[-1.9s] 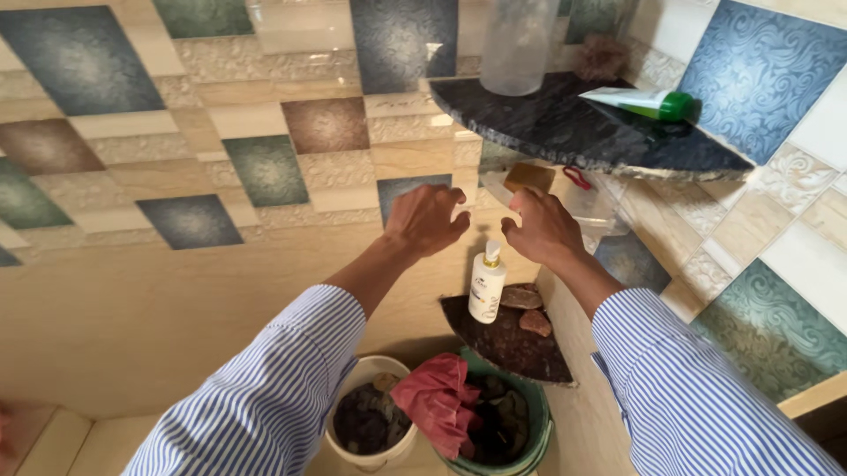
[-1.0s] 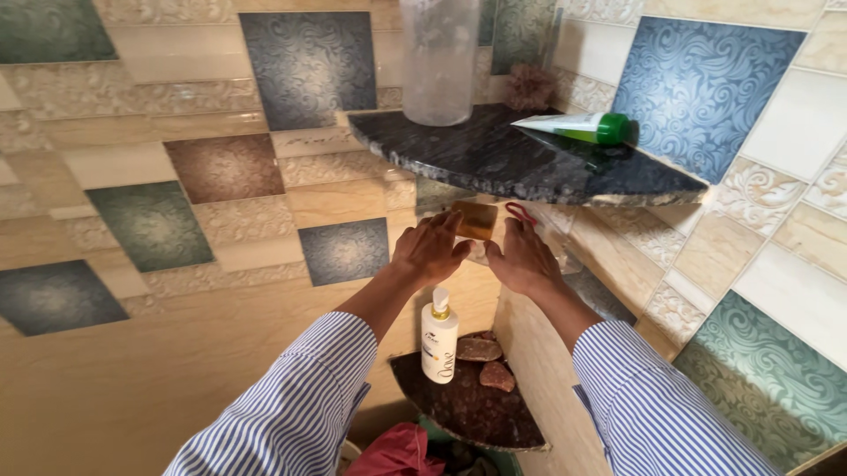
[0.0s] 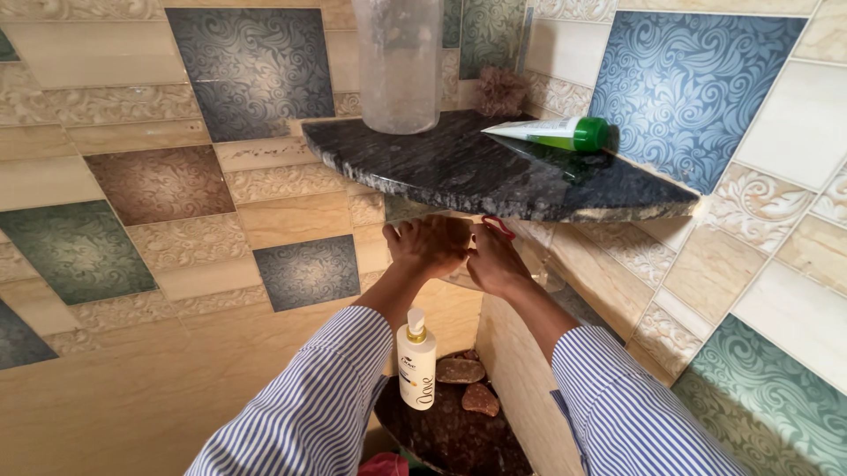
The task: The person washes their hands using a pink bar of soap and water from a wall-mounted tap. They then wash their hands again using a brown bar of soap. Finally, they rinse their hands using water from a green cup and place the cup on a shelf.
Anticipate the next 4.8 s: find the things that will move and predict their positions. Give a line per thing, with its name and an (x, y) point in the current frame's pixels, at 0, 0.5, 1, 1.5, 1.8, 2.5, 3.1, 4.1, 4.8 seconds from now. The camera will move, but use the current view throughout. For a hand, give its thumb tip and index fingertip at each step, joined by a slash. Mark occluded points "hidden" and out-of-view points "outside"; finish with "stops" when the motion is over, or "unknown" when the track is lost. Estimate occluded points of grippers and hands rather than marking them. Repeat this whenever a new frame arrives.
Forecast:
brown bar of soap: (459, 233) (458, 239) (462, 240) (454, 238) (449, 238) (374, 294) (204, 343) outside outside
left hand: (470, 260)/(442, 228) (474, 259)/(445, 224) (480, 255)/(441, 244) (474, 242)/(458, 251) (470, 256)/(441, 236) (357, 257)/(360, 255) (155, 305)/(182, 306) outside unknown
right hand: (474, 254)/(472, 236) (477, 259)/(474, 235) (480, 262)/(470, 236) (475, 245)/(462, 244) (465, 225)/(455, 233) (388, 274)/(388, 279) (225, 309)/(229, 316) outside outside

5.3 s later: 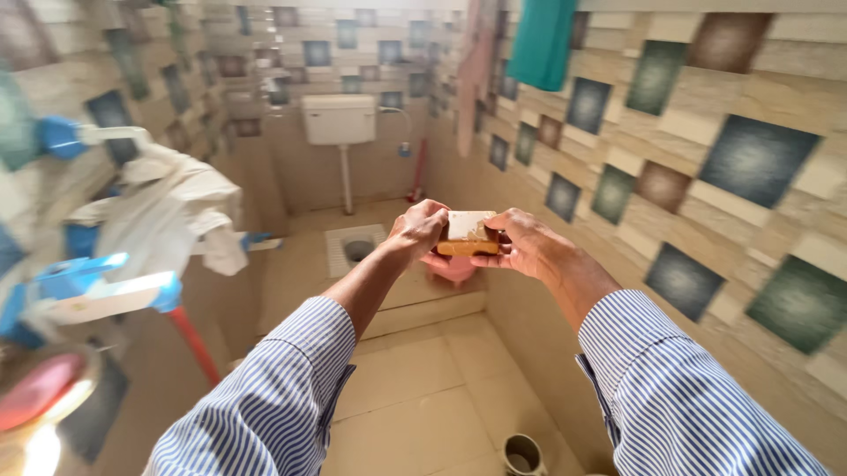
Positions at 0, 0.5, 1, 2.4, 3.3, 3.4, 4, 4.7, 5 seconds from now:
brown bar of soap: (468, 233) (370, 219) (287, 242) (93, 312) (117, 396) (125, 392) hidden hidden hidden
left hand: (444, 208)/(449, 214) (342, 211)/(352, 206) (262, 225)/(268, 225) (125, 349)/(99, 317) (135, 383)/(85, 334) (138, 380)/(85, 334) (155, 374)/(84, 330) (157, 377)/(92, 353) (161, 377)/(98, 355)
right hand: (487, 220)/(483, 222) (389, 205)/(387, 208) (300, 235)/(299, 233) (115, 298)/(116, 314) (112, 354)/(106, 354) (120, 353)/(115, 346) (138, 355)/(124, 362) (135, 366)/(123, 347) (132, 370)/(131, 341)

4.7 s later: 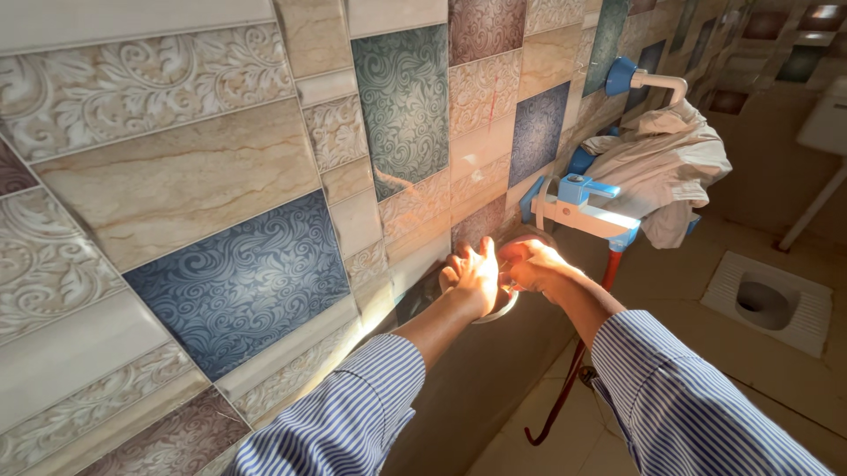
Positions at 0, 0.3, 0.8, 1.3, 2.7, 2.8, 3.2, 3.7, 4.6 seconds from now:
left hand: (515, 296)/(484, 247) (518, 298)/(488, 251) (498, 242)/(489, 243) (544, 220)/(527, 232) outside outside outside unknown
right hand: (504, 276)/(501, 254) (503, 278)/(508, 253) (512, 230)/(513, 245) (550, 217)/(556, 235) outside outside outside unknown

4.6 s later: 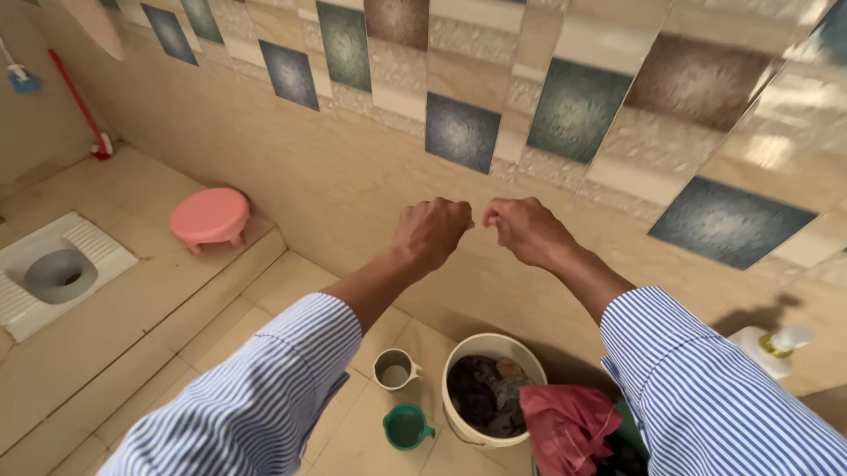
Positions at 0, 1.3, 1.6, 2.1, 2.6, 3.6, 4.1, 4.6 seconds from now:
left hand: (465, 227)/(459, 226) (419, 363)/(417, 364) (416, 396)/(420, 390) (423, 414)/(424, 415) (410, 405)/(414, 410) (404, 389)/(416, 397) (408, 400)/(428, 405) (416, 413)/(414, 413)
right hand: (495, 224)/(491, 226) (425, 353)/(432, 356) (425, 398)/(422, 398) (423, 423)/(413, 424) (415, 428)/(415, 424) (417, 395)/(416, 400) (396, 414)/(400, 411) (418, 404)/(416, 406)

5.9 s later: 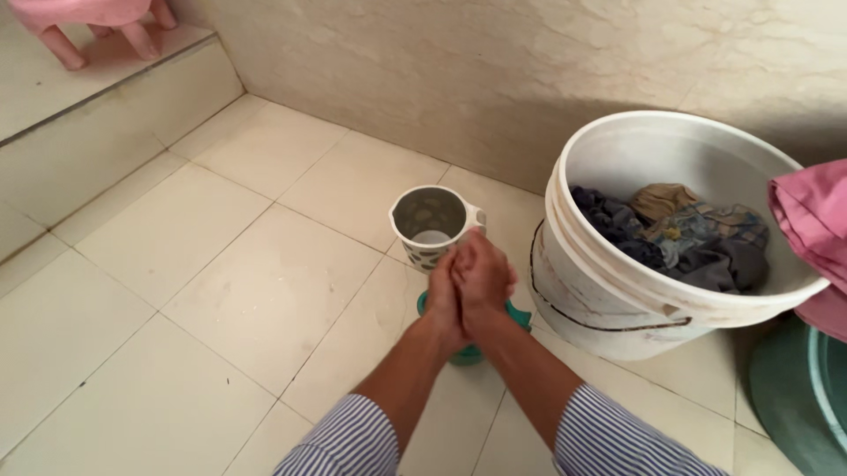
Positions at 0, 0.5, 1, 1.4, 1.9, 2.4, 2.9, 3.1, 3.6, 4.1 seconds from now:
left hand: (450, 251)/(486, 268) (453, 232)/(483, 251) (460, 238)/(480, 258) (460, 249)/(478, 266) (468, 258)/(475, 270) (470, 266)/(477, 270) (471, 260)/(470, 267) (459, 273)/(454, 283) (442, 266)/(453, 283) (445, 265)/(460, 268)
right hand: (470, 237)/(466, 262) (468, 257)/(456, 260) (473, 252)/(444, 263) (473, 257)/(459, 269) (474, 274)/(482, 251) (481, 258)/(493, 236) (483, 244)/(484, 226) (467, 267)/(459, 274) (452, 292)/(443, 293) (471, 287)/(469, 291)

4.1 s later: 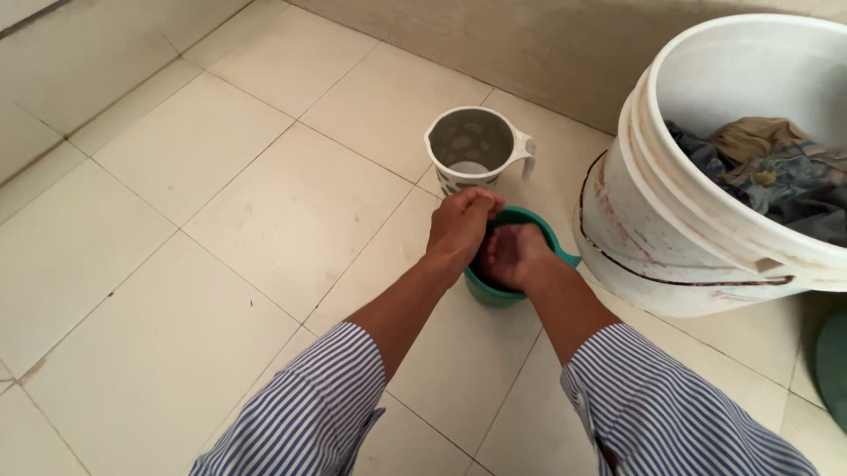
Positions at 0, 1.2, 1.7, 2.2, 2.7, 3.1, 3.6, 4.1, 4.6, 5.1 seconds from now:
left hand: (485, 197)/(500, 202) (526, 204)/(535, 202) (522, 197)/(524, 189) (507, 184)/(511, 183) (492, 166)/(501, 170) (491, 156)/(529, 157) (493, 156)/(505, 177) (495, 189)/(500, 184) (478, 197)/(487, 193) (482, 199)/(491, 195)
right hand: (504, 226)/(502, 230) (504, 174)/(498, 188) (508, 209)/(508, 213) (496, 242)/(497, 242) (503, 207)/(505, 211) (497, 118)/(500, 152) (489, 181)/(496, 162) (510, 194)/(499, 185) (494, 244)/(494, 239) (477, 251)/(481, 254)

